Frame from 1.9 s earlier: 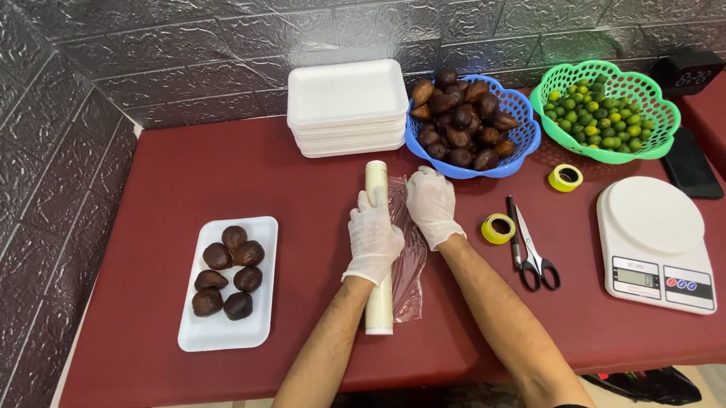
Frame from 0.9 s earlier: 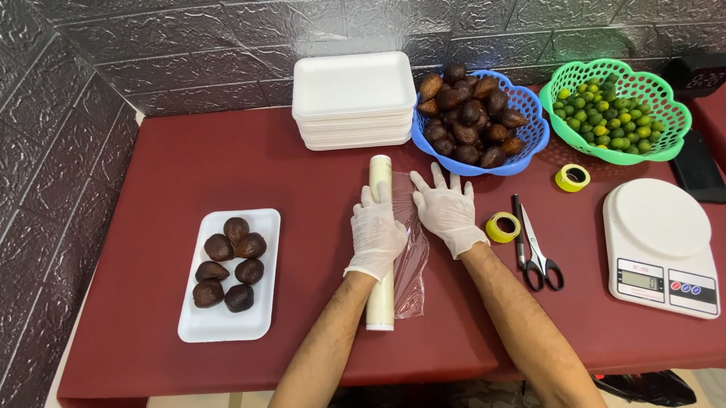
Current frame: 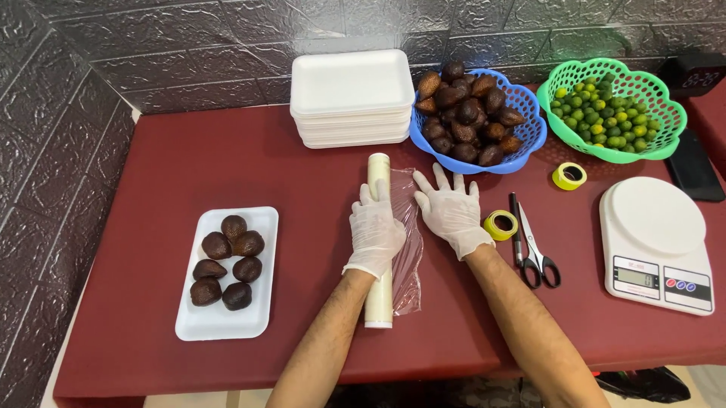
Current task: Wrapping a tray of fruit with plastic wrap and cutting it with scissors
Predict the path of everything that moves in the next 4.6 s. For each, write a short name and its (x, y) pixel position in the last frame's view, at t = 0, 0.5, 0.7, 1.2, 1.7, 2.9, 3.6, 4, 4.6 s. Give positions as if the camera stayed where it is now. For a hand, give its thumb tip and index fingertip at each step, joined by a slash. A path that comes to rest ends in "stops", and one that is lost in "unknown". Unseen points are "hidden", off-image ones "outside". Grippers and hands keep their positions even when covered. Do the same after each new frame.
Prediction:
roll of plastic wrap: (379, 240) (379, 239) (379, 239) (378, 239) (379, 240) (377, 240) (392, 248) (387, 244) (381, 246)
left hand: (394, 224)/(380, 184) (395, 224)/(381, 183) (395, 223)/(382, 182) (393, 223)/(377, 185) (392, 223)/(376, 183) (390, 228)/(371, 184) (408, 233)/(384, 190) (402, 230)/(381, 188) (394, 230)/(389, 193)
right hand: (417, 194)/(416, 174) (410, 221)/(420, 183) (406, 281)/(416, 217) (422, 298)/(424, 238) (423, 318)/(422, 248) (395, 215)/(394, 187) (413, 226)/(407, 202) (408, 223)/(400, 201) (394, 231)/(395, 203)

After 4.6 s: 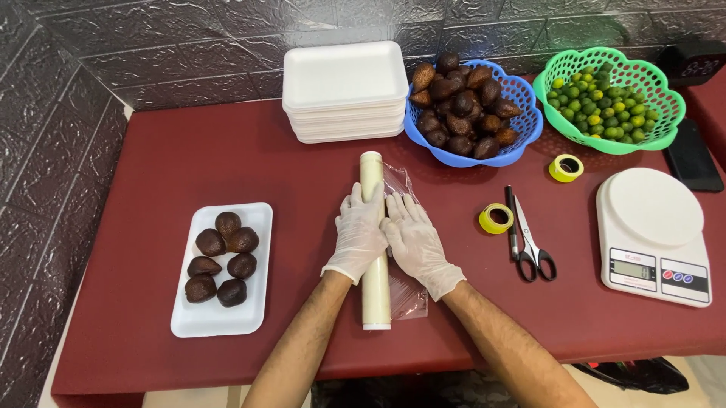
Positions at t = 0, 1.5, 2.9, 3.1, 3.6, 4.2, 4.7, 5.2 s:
roll of plastic wrap: (374, 240) (349, 242) (320, 244) (319, 244) (313, 244) (304, 244) (296, 245) (286, 245)
left hand: (387, 224)/(382, 187) (371, 234)/(365, 208) (327, 242)/(339, 223) (336, 245)/(333, 223) (335, 238)/(321, 220) (312, 238)/(322, 218) (313, 238)/(303, 221) (295, 238)/(299, 221)
right hand: (387, 225)/(389, 197) (373, 233)/(378, 200) stops

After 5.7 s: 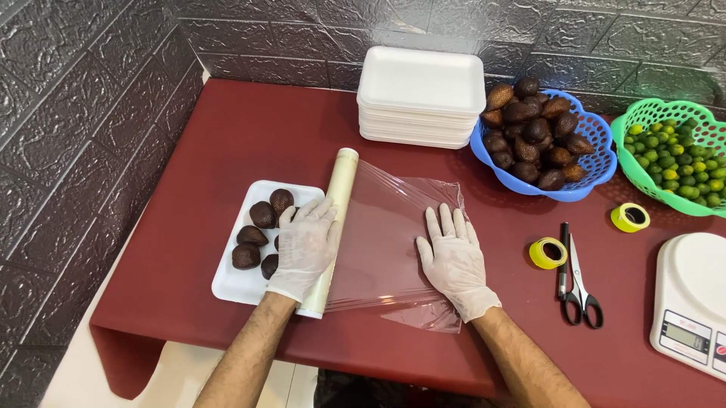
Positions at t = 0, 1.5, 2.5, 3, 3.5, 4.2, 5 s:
left hand: (338, 221)/(338, 208) (349, 232)/(356, 209) (348, 231)/(355, 207) (348, 229)/(355, 207) (351, 235)/(357, 207) (343, 254)/(348, 220) (267, 239)/(256, 215)
right hand: (418, 241)/(429, 209) (473, 211)/(453, 188) (467, 201)/(469, 177) (476, 199)/(470, 182) (471, 218)/(477, 190) (462, 326)/(475, 255) (420, 265)/(418, 237)

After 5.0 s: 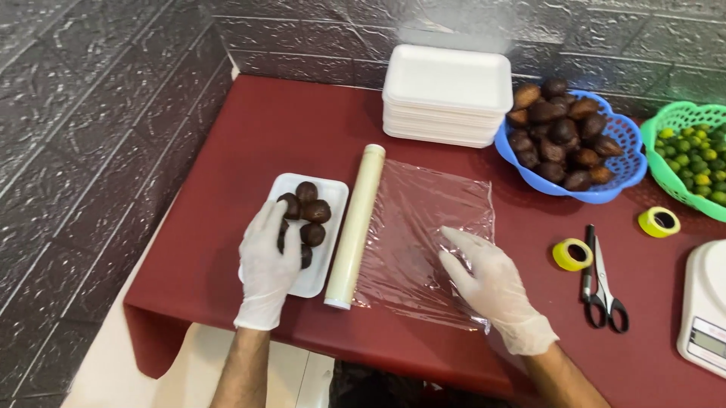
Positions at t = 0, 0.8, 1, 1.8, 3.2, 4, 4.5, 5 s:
white foam tray of brown fruit: (295, 235) (282, 239) (282, 238) (291, 217) (336, 208) (426, 232) (436, 237) (438, 242)
left hand: (294, 228)/(284, 204) (216, 282)/(200, 263) (216, 278)/(203, 260) (218, 253)/(217, 237) (261, 245)/(269, 225) (367, 271)/(371, 249) (382, 279)/(384, 258) (387, 287)/(391, 268)
right hand: (442, 259)/(441, 231) (316, 180)/(307, 174) (305, 182)/(304, 189) (320, 167)/(307, 156) (368, 136)/(351, 135) (455, 166)/(443, 161) (458, 175)/(446, 166) (456, 178)/(442, 168)

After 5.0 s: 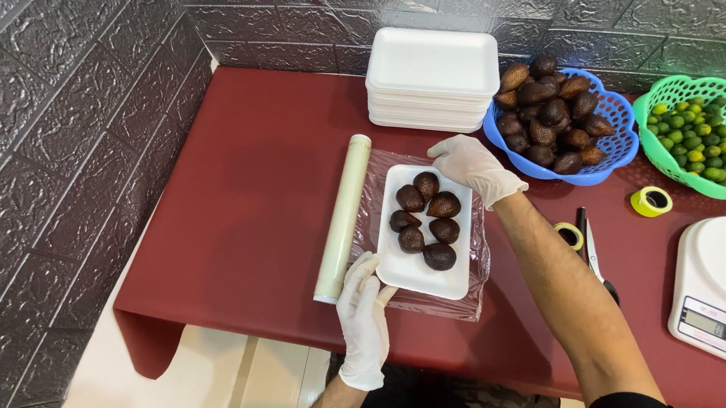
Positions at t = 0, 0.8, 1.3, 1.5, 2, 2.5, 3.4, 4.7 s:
left hand: (374, 280)/(377, 260) (376, 278)/(378, 260) (378, 280)/(380, 262) (376, 279)/(379, 264) (376, 282)/(379, 263) (415, 251)/(397, 212) (416, 232)/(404, 201) (364, 220)/(332, 191)
right hand: (441, 165)/(428, 154) (441, 166)/(428, 157) (440, 168)/(427, 158) (441, 170)/(428, 159) (438, 167)/(430, 162) (450, 213)/(450, 190) (454, 237)/(457, 195) (480, 236)/(482, 220)

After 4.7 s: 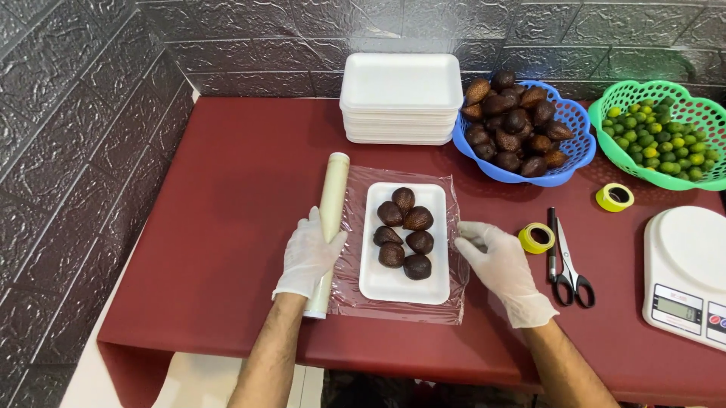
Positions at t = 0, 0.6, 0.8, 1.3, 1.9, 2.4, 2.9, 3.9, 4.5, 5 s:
roll of plastic wrap: (328, 235) (330, 230) (339, 229) (354, 232) (375, 230) (381, 234) (396, 235) (433, 233) (448, 234) (453, 236)
left hand: (345, 235)/(313, 209) (347, 227)/(319, 208) (358, 223)/(328, 207) (364, 212)/(348, 212) (344, 219)/(352, 212) (363, 225)/(366, 228) (363, 224)/(361, 231) stops
right hand: (456, 242)/(456, 227) (447, 263)/(447, 246) (444, 250)/(443, 236) (350, 251)/(365, 212) (359, 242)/(369, 202) (371, 242)/(372, 210) (384, 247)/(381, 213) (418, 243)/(413, 217) (431, 248)/(425, 219) (433, 251)/(437, 211)

